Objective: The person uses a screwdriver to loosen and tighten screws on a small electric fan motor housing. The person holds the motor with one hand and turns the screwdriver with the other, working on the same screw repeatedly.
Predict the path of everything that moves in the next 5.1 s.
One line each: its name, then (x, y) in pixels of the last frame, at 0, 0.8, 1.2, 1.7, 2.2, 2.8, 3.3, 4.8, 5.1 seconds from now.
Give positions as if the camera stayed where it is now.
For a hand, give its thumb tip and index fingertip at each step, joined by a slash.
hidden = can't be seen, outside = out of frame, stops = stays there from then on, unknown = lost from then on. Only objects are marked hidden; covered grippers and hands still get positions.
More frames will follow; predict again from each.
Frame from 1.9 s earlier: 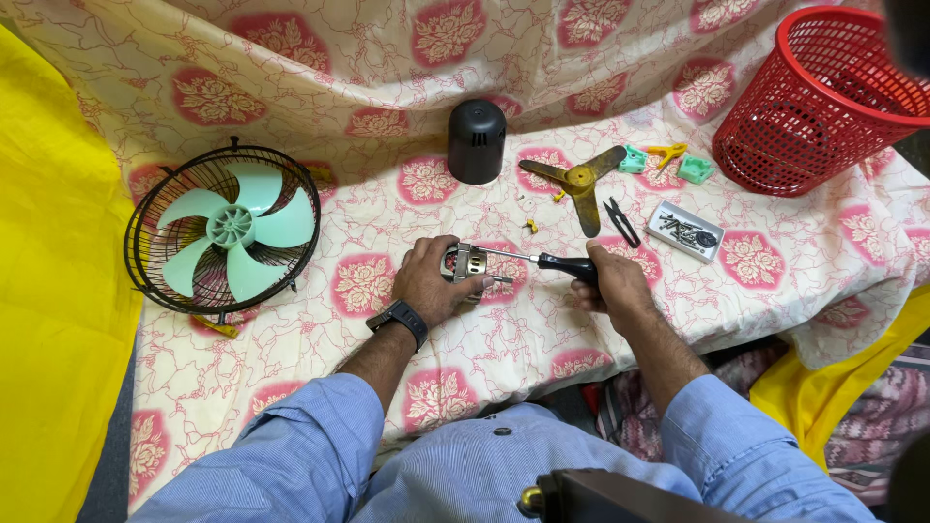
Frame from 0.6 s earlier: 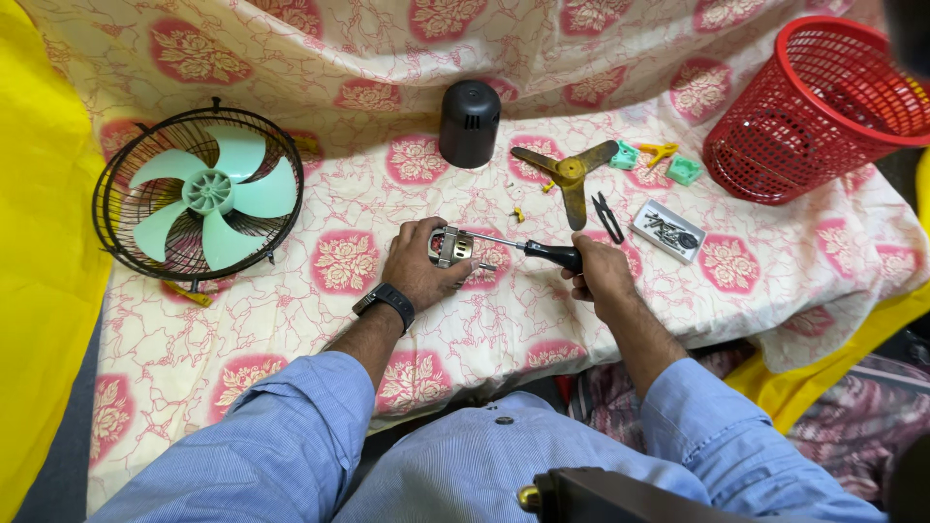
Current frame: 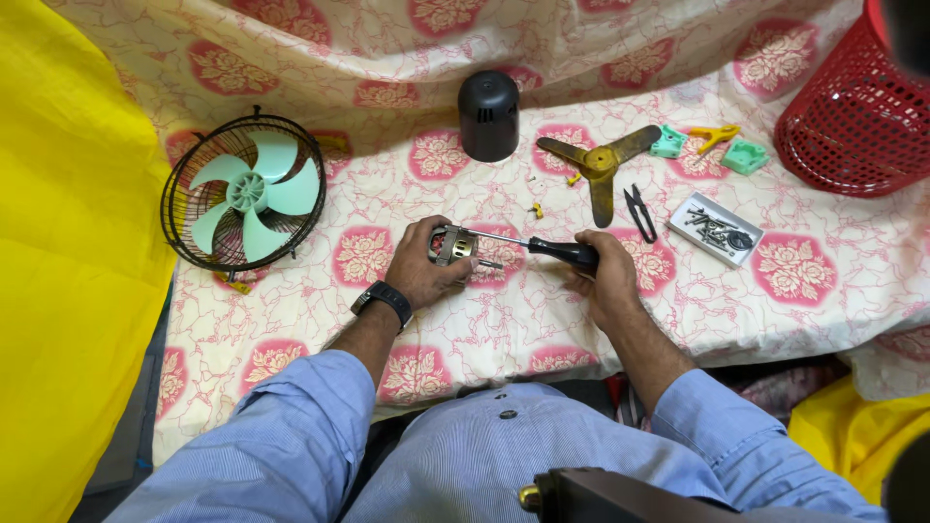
right hand: (593, 238)/(581, 239) (586, 228)/(577, 259) (588, 242)/(584, 233) (593, 233)/(584, 280) (586, 231)/(582, 236) (590, 225)/(574, 244) (584, 232)/(582, 239) (592, 229)/(583, 246) (597, 228)/(587, 262)

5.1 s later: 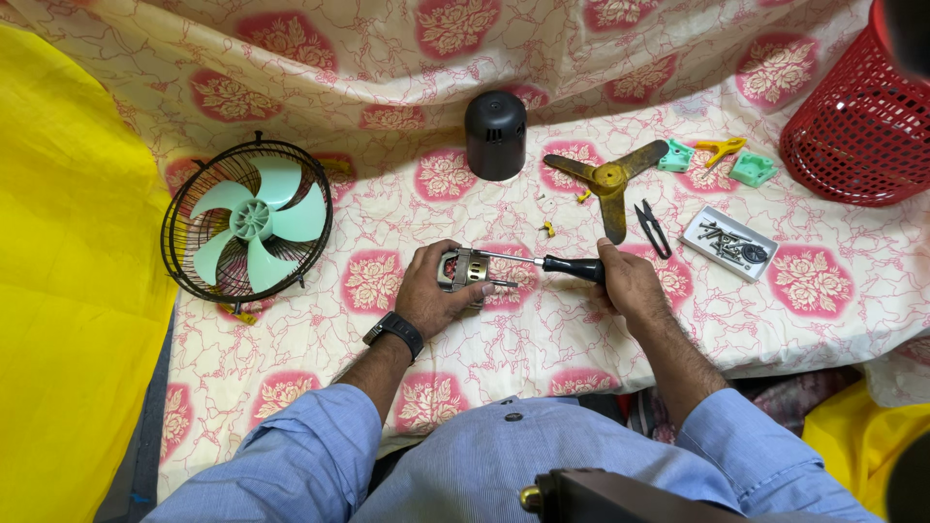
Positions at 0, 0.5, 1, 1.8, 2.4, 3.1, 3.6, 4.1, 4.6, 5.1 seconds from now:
left hand: (491, 292)/(455, 247) (493, 291)/(456, 247) (486, 275)/(461, 243) stops
right hand: (604, 241)/(595, 276) (609, 250)/(599, 247) (607, 245)/(593, 258) (623, 251)/(604, 255) (601, 251)/(592, 271) (600, 248)/(594, 284) (601, 247)/(591, 252) (599, 247)/(591, 255) (616, 244)/(593, 245) (597, 242)/(595, 273)

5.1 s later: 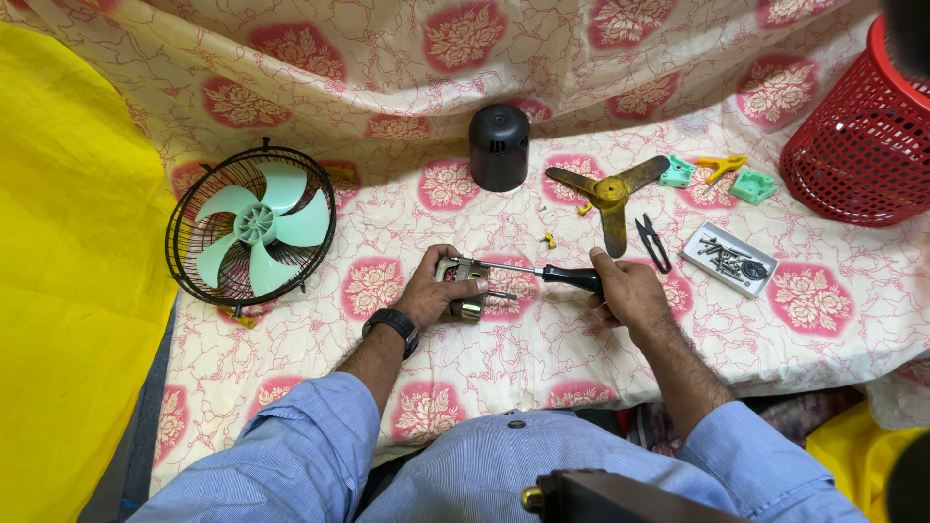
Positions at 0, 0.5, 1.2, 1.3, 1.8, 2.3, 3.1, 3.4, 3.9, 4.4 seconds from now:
right hand: (598, 255)/(596, 286) (595, 266)/(597, 252) (598, 257)/(591, 261) (598, 260)/(596, 251) (605, 234)/(593, 258) (598, 252)/(594, 279) (633, 250)/(601, 252) (622, 252)/(611, 257) (598, 246)/(595, 257) (588, 266)/(580, 299)

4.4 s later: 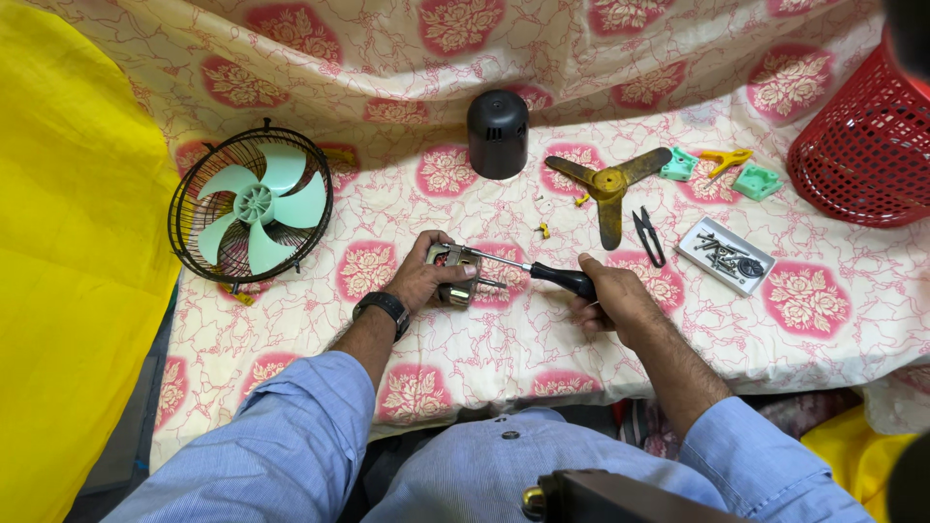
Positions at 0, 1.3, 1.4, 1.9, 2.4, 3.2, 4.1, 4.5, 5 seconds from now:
black-handled screwdriver: (538, 270) (565, 266) (563, 267) (548, 261) (532, 267) (553, 253) (559, 252) (555, 257) (557, 249)
small metal fan motor: (453, 272) (475, 273) (475, 273) (460, 275) (450, 277) (469, 267) stops
left hand: (475, 270)/(452, 238) (493, 275)/(471, 246) (493, 274)/(471, 246) (478, 275)/(456, 248) (468, 271)/(442, 245) (485, 264)/(460, 241) stops
right hand: (587, 257)/(577, 290) (620, 254)/(607, 260) (616, 253)/(604, 272) (596, 258)/(593, 248) (584, 249)/(574, 282) (603, 245)/(599, 247) (607, 241)/(604, 246) (608, 237)/(597, 268) (607, 244)/(603, 237)

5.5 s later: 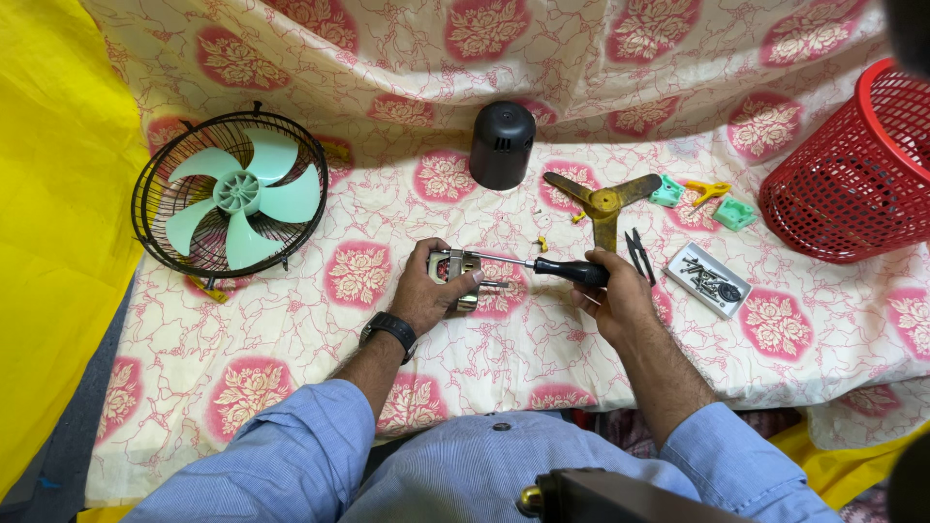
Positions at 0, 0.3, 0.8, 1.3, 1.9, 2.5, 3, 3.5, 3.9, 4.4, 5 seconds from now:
right hand: (599, 254)/(588, 258) (603, 254)/(593, 247) (590, 258)/(579, 284) (608, 258)/(586, 264) (585, 253)/(579, 279) (602, 251)/(596, 247) (602, 247)/(598, 239) (598, 242)/(590, 243) (585, 249)/(578, 277) (582, 256)/(579, 258) (584, 257)/(589, 243)

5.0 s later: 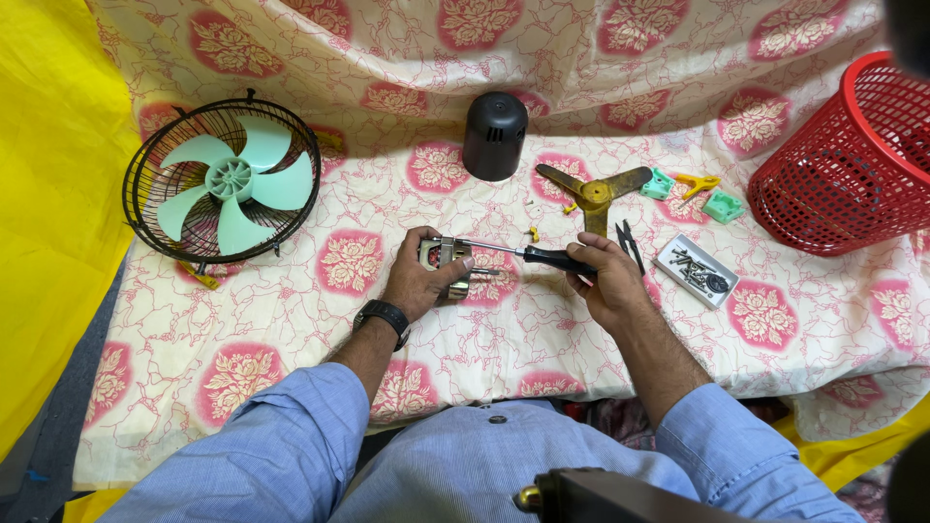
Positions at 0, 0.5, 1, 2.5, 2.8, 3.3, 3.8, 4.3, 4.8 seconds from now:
black-handled screwdriver: (532, 254) (532, 254) (532, 257) (530, 241) (530, 242) (533, 244) (540, 240) (524, 242) (505, 243)
right hand: (576, 250)/(581, 237) (583, 232)/(578, 237) (573, 240)/(569, 262) (598, 229)/(596, 233) (598, 237)/(595, 238) (602, 243)/(602, 231) (622, 230)/(611, 231) (580, 218)/(567, 225) (558, 223)/(546, 236)

